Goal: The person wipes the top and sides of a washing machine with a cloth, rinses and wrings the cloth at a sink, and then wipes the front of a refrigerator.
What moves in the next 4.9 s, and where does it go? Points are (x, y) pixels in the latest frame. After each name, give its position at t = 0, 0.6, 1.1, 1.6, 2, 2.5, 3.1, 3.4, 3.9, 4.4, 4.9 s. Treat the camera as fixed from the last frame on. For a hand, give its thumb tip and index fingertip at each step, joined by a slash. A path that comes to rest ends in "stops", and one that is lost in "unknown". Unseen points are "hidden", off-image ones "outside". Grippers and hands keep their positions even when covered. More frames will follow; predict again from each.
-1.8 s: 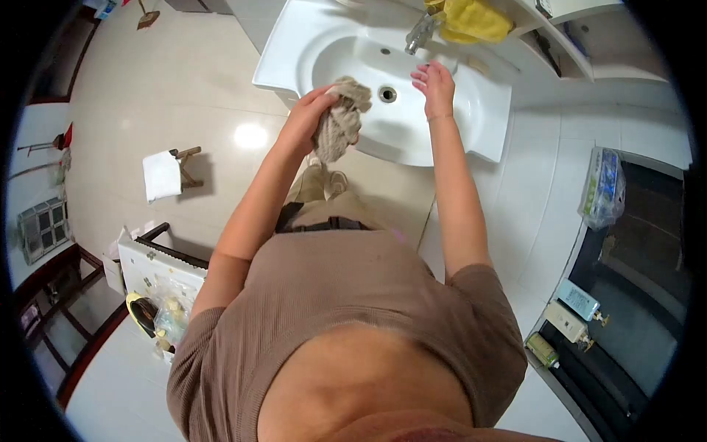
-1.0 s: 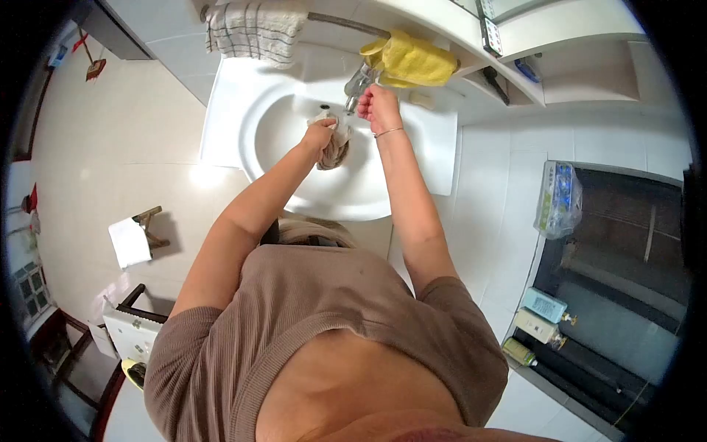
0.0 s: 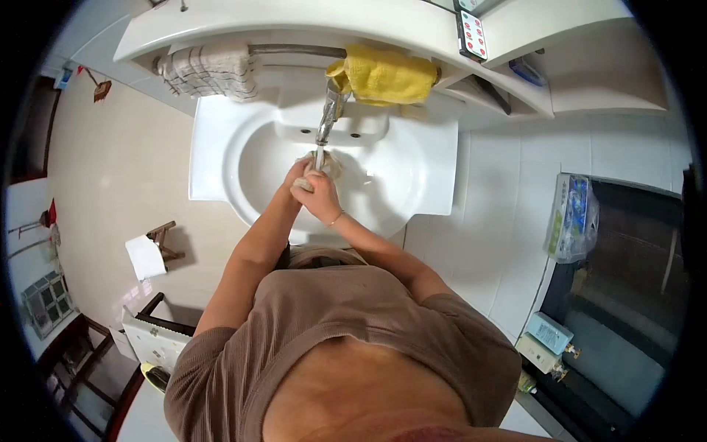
beige cloth: (318, 171) (318, 164) (315, 162) (321, 176) (304, 172) (321, 159) (317, 184) (315, 172) (304, 161) (317, 183) (313, 159)
left hand: (309, 153)/(324, 156) (319, 165)/(326, 160) (312, 157)/(322, 155) (324, 153)/(331, 152) (301, 156)/(316, 158) (314, 165)/(322, 162) (301, 153)/(310, 159) (309, 158)/(323, 160) (304, 154)/(315, 157) (310, 155)/(322, 162) (293, 148)/(306, 140)
right hand: (301, 178)/(304, 174) (329, 140)/(333, 152) (325, 149)/(326, 156) (330, 157)/(325, 144) (312, 155)/(314, 150) (306, 164)/(308, 157) (325, 163)/(320, 157) (302, 180)/(301, 175) (301, 168)/(309, 170) (319, 156)/(323, 162) (325, 130)/(326, 109)

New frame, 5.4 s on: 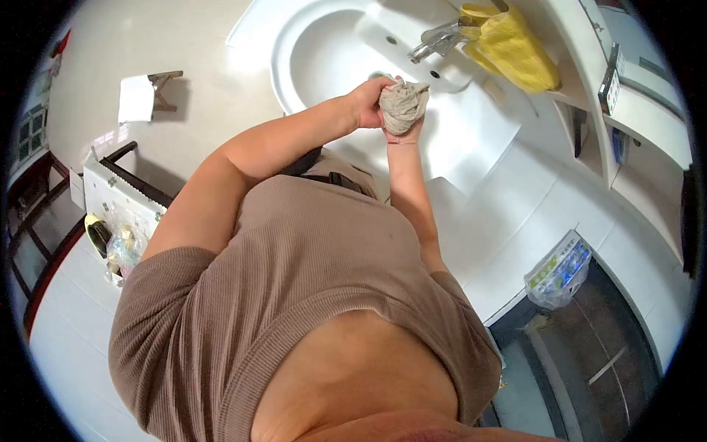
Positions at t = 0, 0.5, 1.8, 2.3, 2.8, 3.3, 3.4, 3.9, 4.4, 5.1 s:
beige cloth: (402, 105) (397, 101) (376, 92) (394, 109) (411, 122) (419, 112) (415, 116) (419, 93) (380, 89) (382, 90)
left hand: (397, 78)/(410, 80) (385, 80)/(397, 86) (369, 81)/(382, 89) (391, 93)/(413, 113) (412, 95)/(438, 141) (413, 105)/(409, 131) (403, 118)/(397, 131) (390, 112)/(388, 96) (361, 91)/(361, 79) (365, 85)/(356, 102)
right hand: (423, 90)/(405, 75) (440, 85)/(419, 74) (408, 97)/(418, 73) (395, 105)/(431, 75) (410, 136)/(416, 84) (427, 127)/(427, 85) (425, 132)/(422, 94) (413, 100)/(416, 90) (376, 95)/(377, 89) (404, 129)/(407, 95)

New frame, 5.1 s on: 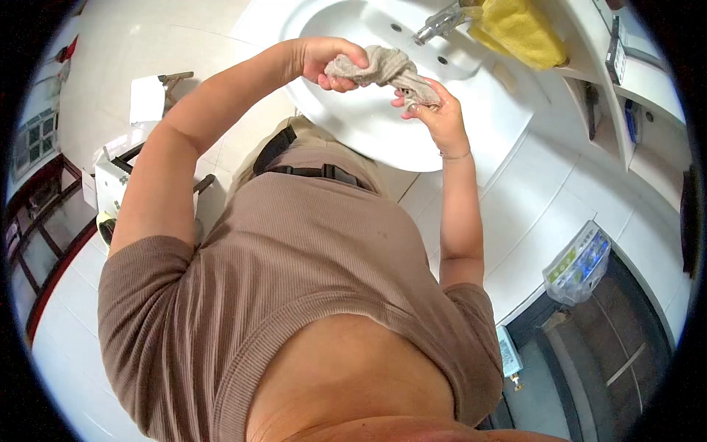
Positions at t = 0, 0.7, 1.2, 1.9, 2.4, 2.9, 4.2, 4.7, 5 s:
beige cloth: (384, 70) (394, 93) (395, 80) (385, 72) (389, 81) (390, 85) (392, 87) (388, 90) (395, 82)
left hand: (366, 63)/(359, 82) (374, 111)/(371, 104) (379, 94)/(368, 86) (371, 67)/(373, 55) (379, 74)/(380, 62) (375, 81)/(389, 68) (376, 86)/(384, 72) (374, 89)/(381, 75) (378, 82)/(383, 66)
right hand: (410, 108)/(412, 75) (386, 112)/(383, 65) (385, 81)/(391, 69) (372, 79)/(379, 70) (376, 84)/(382, 70) (378, 92)/(382, 87) (389, 93)/(387, 95) (387, 97)/(380, 96) (405, 89)/(387, 84)

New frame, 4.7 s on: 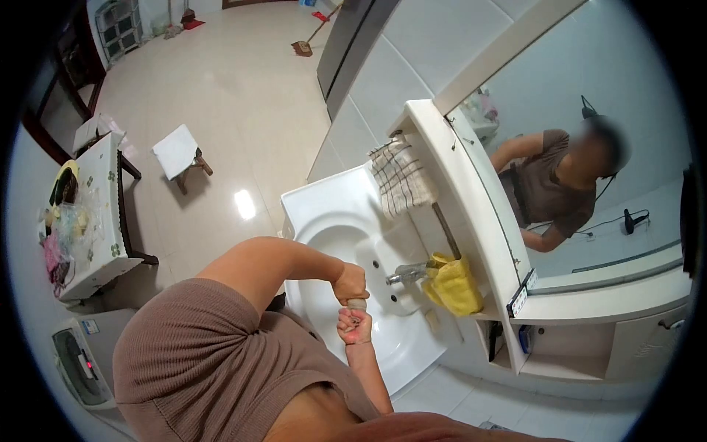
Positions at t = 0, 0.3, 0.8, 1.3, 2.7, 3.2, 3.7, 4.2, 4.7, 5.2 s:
beige cloth: (356, 304) (366, 301) (349, 299) (303, 227) (276, 57) (304, 50) (300, 34) (309, 31) (328, 33) (333, 34)
left hand: (347, 299)/(356, 292) (355, 297)/(363, 288) (340, 303)/(345, 289) (295, 207)/(311, 210) (275, 45)/(281, 49) (298, 38)/(304, 44) (303, 22)/(308, 30) (307, 19)/(313, 21) (328, 31)/(327, 31) (337, 22)/(337, 23)
right hand: (353, 308)/(348, 305) (372, 308)/(361, 300) (350, 315)/(354, 300) (321, 228)/(327, 215) (282, 57)/(289, 54) (314, 52)/(313, 50) (317, 29)/(318, 29) (328, 33)/(328, 36) (328, 33)/(328, 35) (348, 33)/(345, 34)

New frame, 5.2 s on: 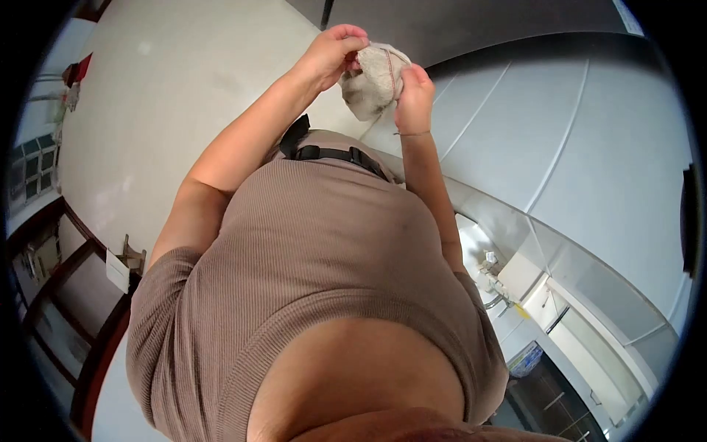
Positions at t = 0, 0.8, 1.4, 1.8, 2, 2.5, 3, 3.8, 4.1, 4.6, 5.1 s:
beige cloth: (376, 80) (358, 60) (373, 77) (396, 71) (390, 49) hidden (552, 9) hidden outside hidden outside
left hand: (365, 40)/(364, 36) (304, 51)/(305, 47) (431, 105)/(424, 107) (405, 27)/(421, 39) (402, 23)/(402, 23) (251, 51)/(253, 53) (214, 169)/(217, 170) (234, 153)/(235, 155) (230, 181)/(233, 183) (211, 174)/(216, 173) (198, 187)/(199, 188)
right hand: (406, 66)/(397, 62) (431, 57)/(428, 56) (390, 77)/(378, 64) (415, 62)/(403, 41) (420, 32)/(402, 15) unknown

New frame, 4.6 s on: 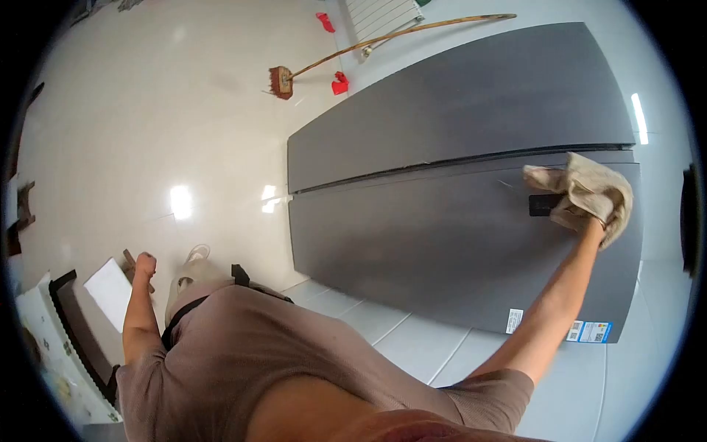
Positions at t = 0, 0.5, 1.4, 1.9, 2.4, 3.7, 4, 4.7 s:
beige cloth: (588, 194) (414, 223) (469, 211) (358, 205) (316, 207) (326, 197) (347, 264) (448, 212)
left hand: (150, 256)/(153, 258) (131, 252)/(130, 252) (143, 241)/(144, 240) (143, 309)/(142, 311) (157, 344)/(158, 346) (152, 305)/(153, 306) (143, 292)/(143, 294) (144, 254)/(145, 255)
right hand: (613, 185)/(613, 186) (419, 215)/(420, 214) (478, 207)/(483, 203) (353, 197)/(354, 193) (310, 207)/(311, 204) (323, 210)/(323, 206) (343, 262)/(343, 259) (461, 223)/(462, 218)

